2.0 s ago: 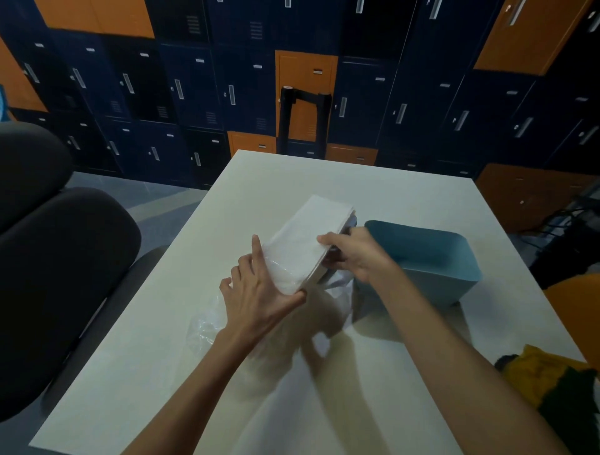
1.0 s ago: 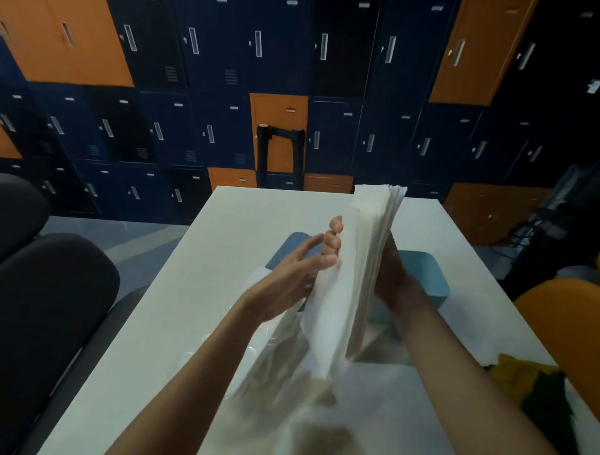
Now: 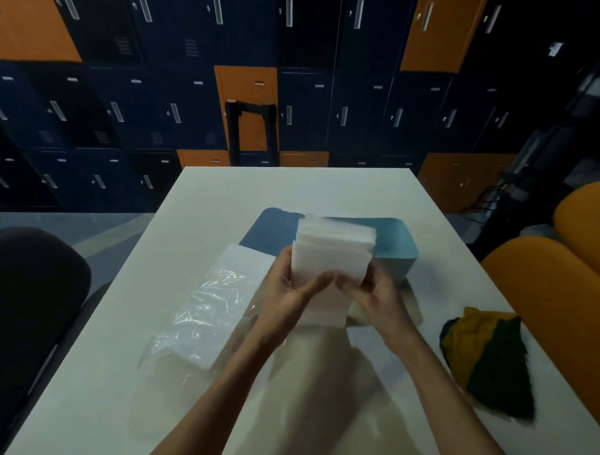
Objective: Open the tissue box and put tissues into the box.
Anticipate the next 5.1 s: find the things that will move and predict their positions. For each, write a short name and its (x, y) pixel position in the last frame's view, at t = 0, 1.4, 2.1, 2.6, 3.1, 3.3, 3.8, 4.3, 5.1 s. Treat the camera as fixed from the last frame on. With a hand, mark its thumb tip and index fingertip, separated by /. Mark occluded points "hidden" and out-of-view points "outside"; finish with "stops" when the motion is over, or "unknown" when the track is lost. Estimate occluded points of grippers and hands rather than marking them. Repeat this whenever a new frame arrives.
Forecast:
stack of white tissues: (330, 267) (373, 209) (365, 241) (373, 245) (366, 248) (368, 246) (362, 245) stops
stack of white tissues: (220, 300) (220, 300) (220, 300) (220, 300) (220, 300) (220, 300) (220, 300) (258, 257) (255, 251)
clear plastic tissue pack: (202, 319) (202, 319) (202, 319) (202, 319) (202, 319) (202, 319) (202, 319) (232, 312) (217, 317)
left hand: (333, 272)/(314, 245) (322, 208)/(311, 198) (318, 233)/(318, 219) (338, 242)/(343, 237) (335, 249)/(335, 240) (336, 251)/(343, 234) (265, 224)/(259, 210) (281, 296)/(234, 240) (278, 283)/(235, 235)
right hand: (335, 276)/(342, 253) (406, 199)/(407, 201) (395, 239)/(401, 234) (391, 238)/(385, 233) (391, 252)/(384, 251) (375, 249)/(378, 238) (291, 214)/(285, 219) (262, 251)/(270, 259) (272, 265)/(282, 257)

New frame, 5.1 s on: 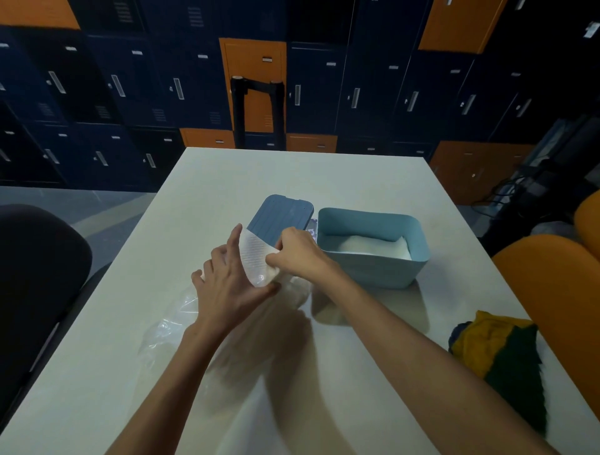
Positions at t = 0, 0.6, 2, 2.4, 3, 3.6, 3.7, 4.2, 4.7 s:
stack of white tissues: (255, 262) (252, 261) (262, 252) (256, 249) (277, 219) (319, 253) (327, 262) (337, 268) (328, 254)
clear plastic tissue pack: (211, 328) (209, 332) (212, 332) (210, 333) (222, 338) (208, 324) stops
left hand: (281, 279)/(236, 225) (276, 271)/(231, 225) (279, 282)/(230, 233) (279, 275)/(224, 233) (285, 281)/(226, 234) (311, 233)/(301, 214) (317, 244)/(309, 230) (322, 274)/(318, 257) (298, 280)/(305, 262)
right hand: (274, 259)/(286, 253) (266, 261)/(277, 251) (276, 239)/(291, 219) (258, 254)/(269, 247) (297, 194)/(314, 169) (334, 235)/(333, 207) (337, 253)/(337, 234) (335, 272)/(339, 259) (334, 268)/(330, 257)

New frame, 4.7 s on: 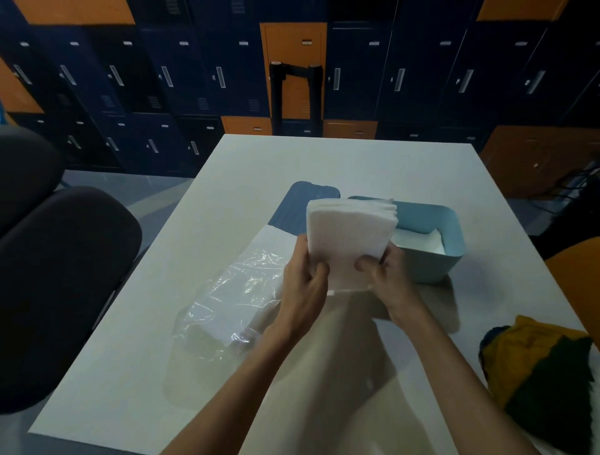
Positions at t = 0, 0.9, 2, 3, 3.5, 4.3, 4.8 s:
stack of white tissues: (347, 242) (390, 211) (412, 235) (398, 240) stops
stack of white tissues: (248, 281) (248, 281) (248, 281) (248, 281) (273, 250) (266, 251) (265, 234)
clear plastic tissue pack: (232, 305) (232, 305) (232, 305) (232, 305) (253, 308) (239, 315) (242, 318)
left hand: (319, 267)/(327, 249) (335, 240)/(331, 241) (362, 219)/(361, 212) (314, 173)/(310, 171) (302, 269)/(264, 217) (301, 275)/(253, 227) (302, 271)/(247, 224)
right hand: (356, 257)/(352, 245) (415, 184)/(420, 171) (448, 231)/(459, 222) (409, 189)/(409, 187) (295, 230)/(298, 241) (293, 237)/(295, 239) (290, 206)/(290, 207)

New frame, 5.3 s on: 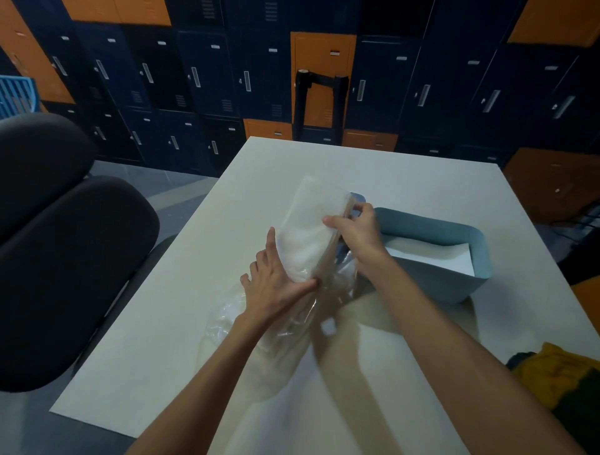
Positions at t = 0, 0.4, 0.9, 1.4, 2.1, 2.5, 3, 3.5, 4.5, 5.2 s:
stack of white tissues: (312, 228) (311, 220) (357, 188) (398, 279) (447, 279) (441, 308) (443, 309) (464, 300) (471, 249) (438, 245)
clear plastic tissue pack: (267, 319) (275, 319) (281, 310) stops
left hand: (319, 280)/(271, 227) (322, 279)/(271, 228) (329, 231)/(289, 198) (381, 264)/(367, 236) (396, 284)/(398, 268) (383, 292)/(382, 275) (375, 305)/(373, 266) (374, 292)/(370, 270) (384, 226)/(388, 203) (364, 236)/(370, 224)
right hand: (323, 219)/(347, 207) (317, 221)/(321, 213) (364, 190)/(366, 169) (396, 267)/(405, 242) (465, 261)/(467, 250) (459, 328)/(469, 305) (463, 337)/(458, 300) (480, 322)/(487, 299) (474, 251)/(487, 243) (456, 258)/(448, 253)

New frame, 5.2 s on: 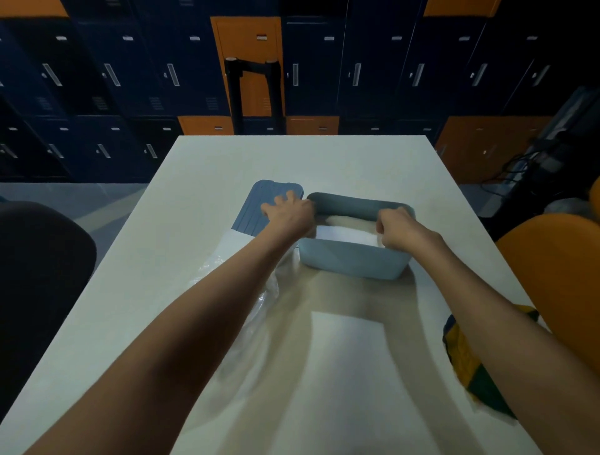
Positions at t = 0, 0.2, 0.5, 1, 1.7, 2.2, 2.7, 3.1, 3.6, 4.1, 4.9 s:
stack of white tissues: (347, 233) (332, 246) stops
stack of white tissues: (227, 251) (227, 251) (227, 251) (235, 267) (235, 254) (239, 244) (248, 184) (256, 194) (259, 208) (292, 233) (330, 269)
clear plastic tissue pack: (244, 305) (244, 305) (244, 305) (183, 343) (198, 339) (202, 334) stops
left hand: (303, 226)/(309, 212) (320, 206)/(312, 184) (255, 207)/(240, 193) (269, 290)/(216, 246) (267, 281)/(209, 237) (275, 277)/(209, 235) (274, 218)/(211, 168) (251, 208)/(244, 195) (242, 197)/(245, 187) (281, 206)/(281, 195) (320, 270)/(313, 234)
right hand: (391, 234)/(385, 229) (382, 229)/(374, 222) (308, 201)/(300, 201) (255, 251)/(258, 252) (250, 214)/(247, 215) (249, 211)/(252, 201) (264, 147)/(273, 134) (264, 141)/(272, 140) (275, 170)/(284, 177) (293, 199)/(299, 182) (342, 272)/(351, 234)

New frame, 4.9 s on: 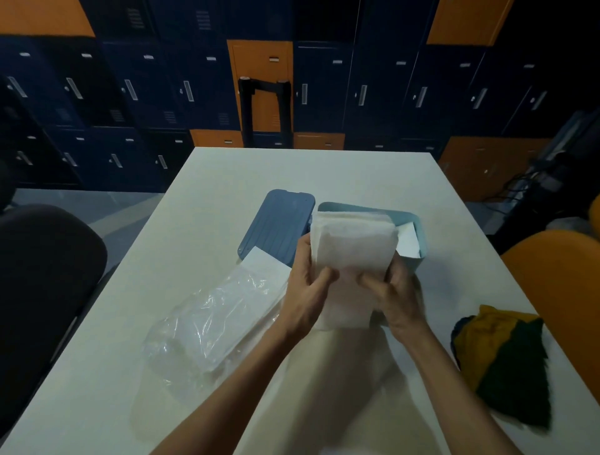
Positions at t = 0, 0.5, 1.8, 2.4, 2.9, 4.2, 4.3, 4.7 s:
stack of white tissues: (350, 267) (350, 270) (379, 214) (377, 232) (360, 234) stops
clear plastic tissue pack: (216, 324) (216, 324) (216, 324) (216, 324) (216, 324) (216, 324) (216, 324) (228, 330)
left hand: (336, 271)/(329, 238) (335, 213)/(333, 226) (337, 206)/(314, 183) (330, 207)/(330, 182) (320, 234)/(330, 218) (332, 217)/(326, 198) (316, 206)/(308, 191) (291, 316)/(255, 248)
right hand: (357, 274)/(365, 239) (358, 264)/(375, 230) (426, 211)/(427, 217) (413, 225)/(433, 222) (402, 247)/(392, 231) (374, 221)/(376, 210) (341, 207)/(341, 198) (283, 263)/(286, 262)

